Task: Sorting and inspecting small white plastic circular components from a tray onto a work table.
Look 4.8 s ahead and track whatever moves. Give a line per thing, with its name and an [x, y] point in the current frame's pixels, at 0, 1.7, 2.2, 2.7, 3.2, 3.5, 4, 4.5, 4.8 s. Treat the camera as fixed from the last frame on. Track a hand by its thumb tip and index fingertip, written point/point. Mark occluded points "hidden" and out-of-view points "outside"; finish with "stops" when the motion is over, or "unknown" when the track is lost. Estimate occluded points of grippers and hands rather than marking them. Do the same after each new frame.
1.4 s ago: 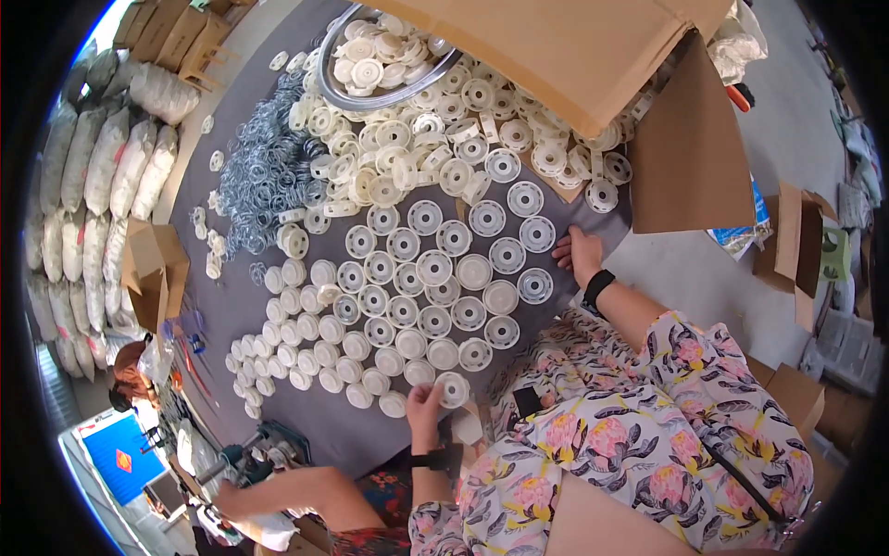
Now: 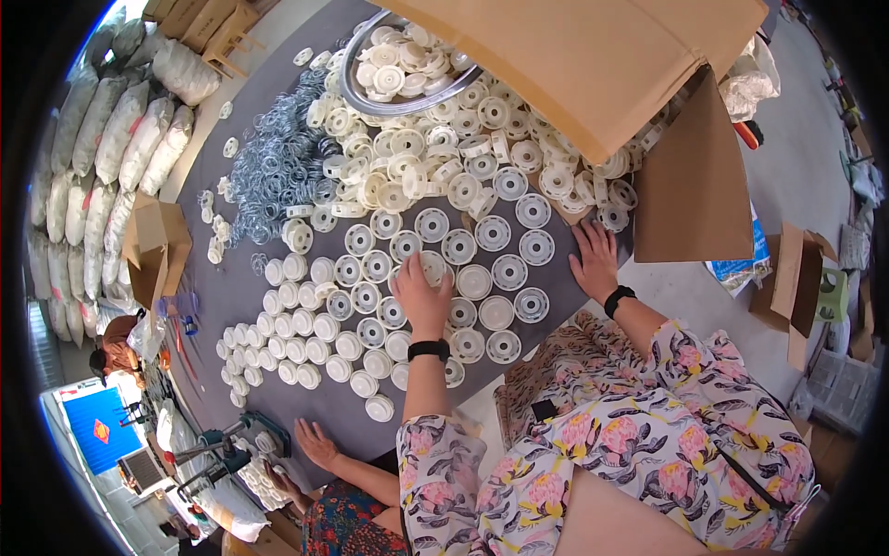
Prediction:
bunch of metal springs: hidden [321, 246] [465, 327] [456, 349] [460, 326] [457, 329] [442, 335] [445, 361] [450, 359]
left hand: [445, 277]/[417, 253] [320, 244]/[317, 243] [474, 340]/[455, 309] [457, 365]/[442, 334] [455, 339]/[441, 321] [440, 344]/[436, 334] [421, 349]/[417, 334] [410, 368]/[433, 367] [381, 384]/[403, 385]
right hand: [572, 256]/[577, 227] [580, 259]/[580, 231] [465, 303]/[460, 296] [456, 329]/[454, 349] [467, 311]/[453, 311] [464, 325]/[447, 315] [459, 333]/[437, 306] [448, 365]/[431, 343] [453, 364]/[440, 350]

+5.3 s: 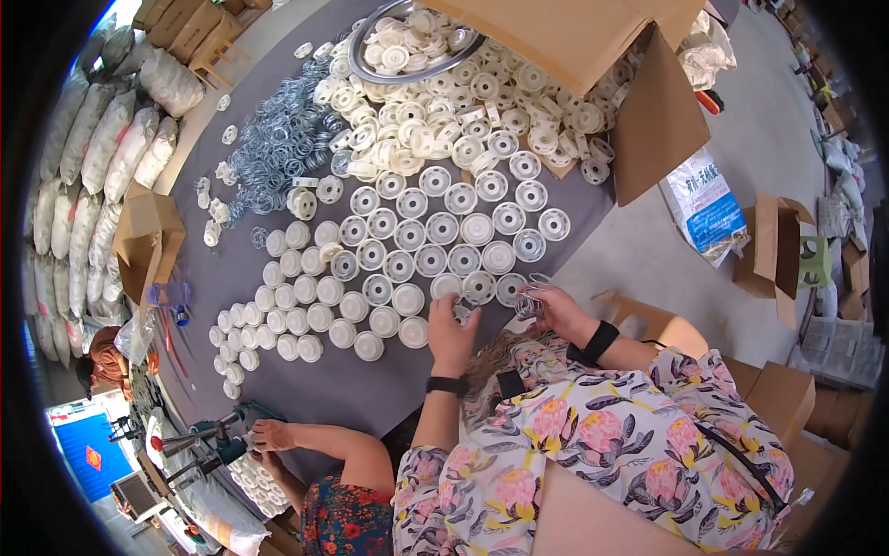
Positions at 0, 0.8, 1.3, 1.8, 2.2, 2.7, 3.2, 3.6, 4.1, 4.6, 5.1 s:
bunch of metal springs: [531, 300] [511, 300] [509, 299] [532, 261] [523, 281] [538, 277] [518, 283] [540, 254] hidden hidden hidden
small bunch of metal springs: hidden hidden hidden hidden hidden hidden hidden hidden hidden [351, 167] [327, 181]
left hand: [476, 314]/[457, 299] [519, 306]/[498, 296] [476, 294]/[503, 301] [523, 296]/[498, 299] [531, 284]/[518, 275] [496, 316]/[486, 308] [524, 290]/[507, 278] [476, 278]/[454, 261] [451, 277]/[430, 266] [361, 180]/[345, 172] [338, 172]/[330, 176]
right hand: [530, 291]/[519, 290] [510, 284]/[500, 291] [526, 292]/[510, 278] [526, 251]/[518, 255] [523, 285]/[518, 289] [523, 269]/[524, 276] [519, 266]/[511, 270] [540, 245]/[534, 252] [545, 224]/[539, 230] [557, 253]/[549, 256] [556, 255]/[548, 256]

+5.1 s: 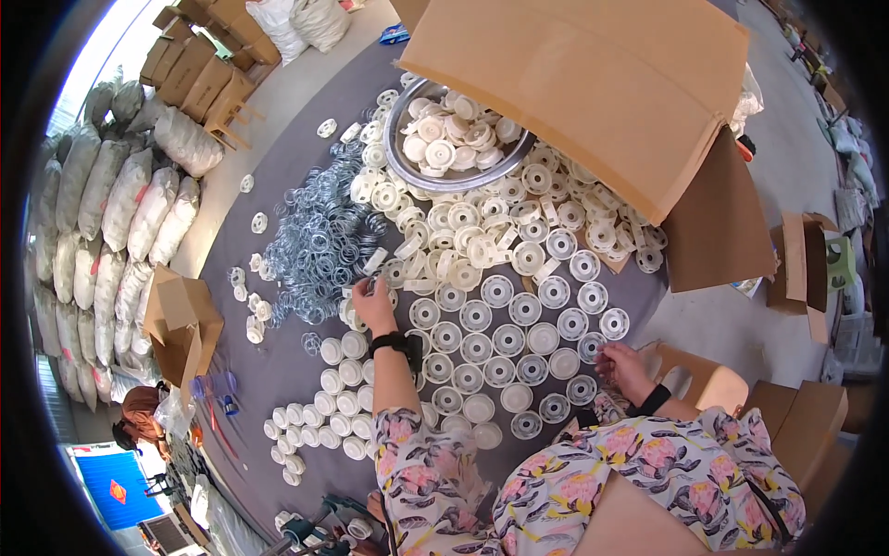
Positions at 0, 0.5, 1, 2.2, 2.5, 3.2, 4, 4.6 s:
small bunch of metal springs: [368, 286] [522, 357] [562, 303] [539, 382] [540, 371] [535, 369] hidden hidden
small tangle of metal springs: [311, 342] [311, 342] [311, 342] [311, 342] [311, 342] [311, 342] [314, 337] [467, 357]
left hand: [379, 277]/[370, 279] [533, 361]/[513, 346] [499, 387]/[493, 384] [466, 408]/[484, 405] [457, 401]/[435, 403] [507, 378]/[485, 368] [322, 333]/[298, 331] [471, 359]/[458, 338]
right hand: [607, 348]/[599, 349] [526, 333]/[514, 335] [551, 308]/[551, 308] [533, 397]/[530, 383] [535, 366]/[529, 365] [540, 356]/[533, 363] [624, 351]/[615, 353] [514, 362]/[504, 354]

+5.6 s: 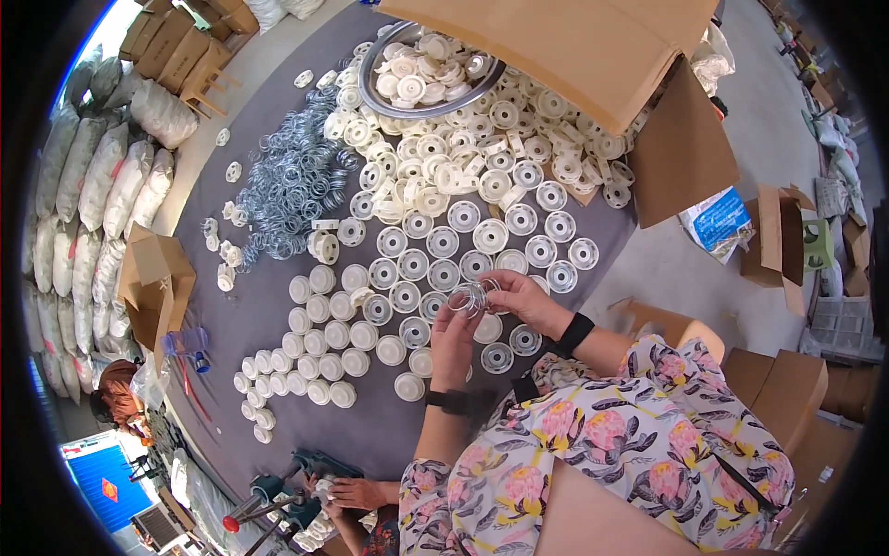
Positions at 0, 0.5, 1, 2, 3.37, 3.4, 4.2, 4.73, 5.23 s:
small tangle of metal springs: [471, 297] [471, 311] [469, 313] [452, 297] [479, 332] [478, 333] [474, 345] [398, 298] hidden
left hand: [460, 310]/[459, 294] [447, 315]/[459, 306] [445, 317]/[455, 304] [422, 298]/[435, 292] [454, 329]/[475, 320] [454, 329]/[476, 321] [460, 322]/[480, 329] [414, 299]/[394, 286] [294, 247]/[267, 245]
right hand: [489, 294]/[480, 279] [482, 324]/[470, 294] [483, 315]/[472, 292] [479, 308]/[472, 282] [480, 281]/[479, 294] [478, 282]/[478, 293] [432, 267]/[441, 260] [444, 290]/[444, 265] [495, 284]/[494, 270]

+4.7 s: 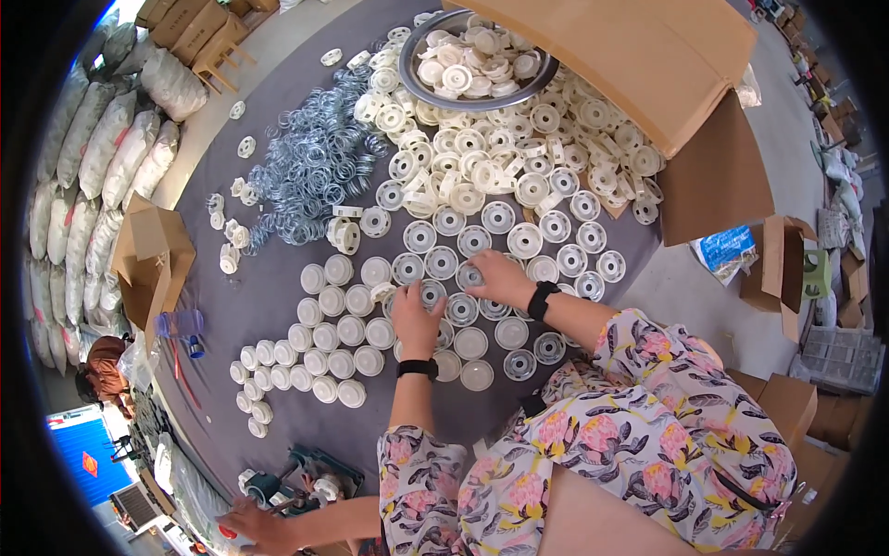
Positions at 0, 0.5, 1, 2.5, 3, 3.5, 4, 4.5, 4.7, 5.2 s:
large bunch of metal springs: hidden [301, 224] [291, 257] [534, 250] [516, 266] [525, 260] [504, 289] [511, 290] [497, 287] [500, 287]
left hand: [439, 297]/[420, 282] [312, 230]/[282, 225] [291, 264]/[282, 260] [409, 276]/[383, 279] [507, 275]/[498, 262] [523, 271]/[508, 256] [495, 284]/[495, 272] [488, 278]/[481, 273] [469, 287]/[474, 284] [458, 288]/[473, 284]
right hand: [472, 290]/[473, 264] [528, 289]/[527, 275] [507, 277]/[502, 268] [536, 261]/[521, 245] [528, 279]/[514, 264] [529, 278]/[519, 248] [530, 247]/[521, 214] [508, 285]/[499, 292] [508, 284]/[500, 280] [516, 271]/[496, 274]

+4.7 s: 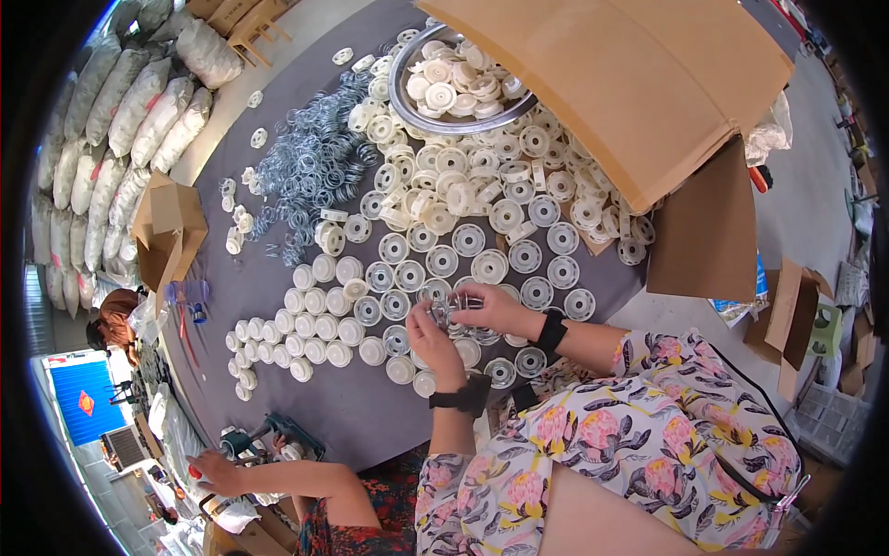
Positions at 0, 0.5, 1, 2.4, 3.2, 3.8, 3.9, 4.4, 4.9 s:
large bunch of metal springs: [447, 310] [450, 310] [458, 312] [487, 295] [494, 288] [511, 259] [508, 258] [482, 277] [487, 270]
left hand: [420, 306]/[429, 303] [410, 305]/[426, 303] [432, 303]/[441, 303] [401, 254]/[383, 248] [483, 285]/[490, 283] [432, 250]/[414, 238] [434, 264]/[418, 250] [478, 286]/[471, 275] [463, 280]/[483, 291]
right hand: [456, 310]/[454, 302] [465, 298]/[452, 296] [457, 319]/[456, 307] [473, 282]/[472, 277] [483, 239]/[486, 237] [513, 244]/[506, 244] [509, 246]/[504, 244] [485, 272]/[480, 266] [488, 272]/[481, 254]

